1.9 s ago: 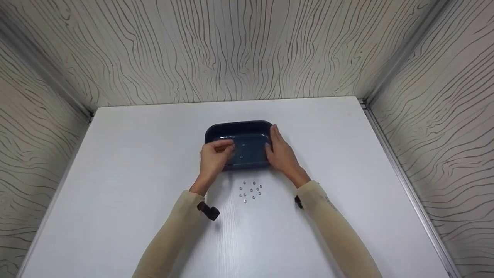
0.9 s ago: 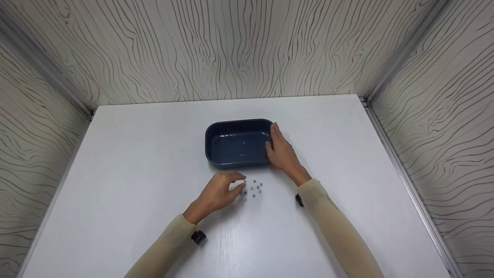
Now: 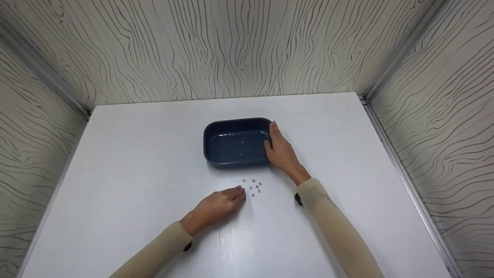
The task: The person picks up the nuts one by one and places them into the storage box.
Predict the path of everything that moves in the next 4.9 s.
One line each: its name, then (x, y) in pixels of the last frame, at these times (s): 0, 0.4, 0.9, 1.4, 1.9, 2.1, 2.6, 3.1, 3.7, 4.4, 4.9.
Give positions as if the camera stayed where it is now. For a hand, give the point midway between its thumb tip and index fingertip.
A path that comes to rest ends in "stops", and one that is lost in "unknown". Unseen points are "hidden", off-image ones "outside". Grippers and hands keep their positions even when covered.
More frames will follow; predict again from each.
left hand: (247, 203) (244, 204) (242, 203) (241, 204) (243, 203) (242, 201) (240, 199) (244, 194) (247, 179) (240, 150) (239, 144)

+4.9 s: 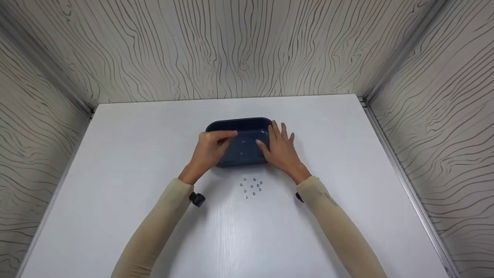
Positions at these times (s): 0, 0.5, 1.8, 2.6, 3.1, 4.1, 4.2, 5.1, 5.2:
small silver hex nut: hidden hidden (231, 137) (227, 137) (228, 135) (246, 151) stops
left hand: (241, 142) (238, 139) (236, 142) (233, 141) (234, 140) (250, 163) (251, 169) (246, 193) (247, 193)

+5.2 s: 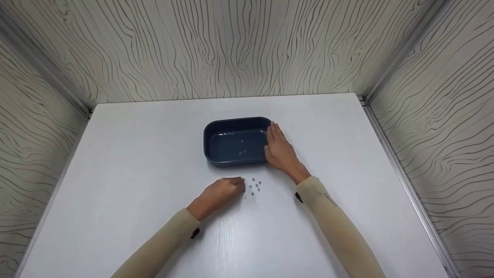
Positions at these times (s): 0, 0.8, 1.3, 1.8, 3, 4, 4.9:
left hand: (246, 193) (245, 195) (245, 195) (246, 192) (247, 172) (241, 154) (232, 143)

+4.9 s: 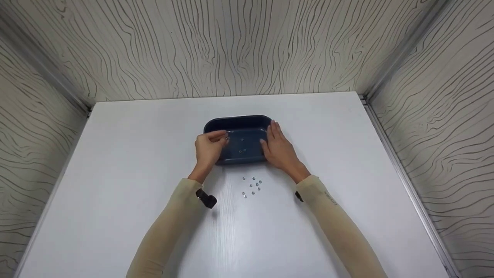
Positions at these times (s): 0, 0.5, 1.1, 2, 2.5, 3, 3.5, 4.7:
small silver hex nut: (227, 139) (231, 151) stops
left hand: (232, 142) (233, 140) (245, 152) (253, 182) (252, 187) (251, 190) (247, 194) (249, 181)

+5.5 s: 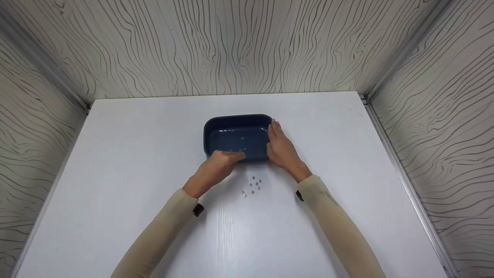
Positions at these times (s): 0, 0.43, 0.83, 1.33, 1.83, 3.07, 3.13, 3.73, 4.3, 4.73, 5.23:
small silver hex nut: hidden hidden hidden (233, 140) (230, 139) (245, 148) stops
left hand: (249, 166) (245, 157) (242, 150) (239, 144) (235, 141) (238, 143) (240, 144) (252, 169) (252, 189) (251, 200) (248, 200)

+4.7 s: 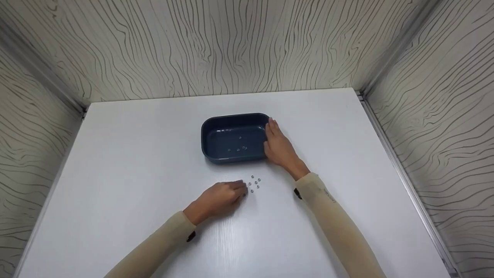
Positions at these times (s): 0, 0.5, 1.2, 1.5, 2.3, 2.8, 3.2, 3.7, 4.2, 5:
left hand: (250, 199) (247, 199) (242, 200) (241, 202) (245, 193) (246, 186) (249, 177) (249, 167) (245, 155) (237, 142)

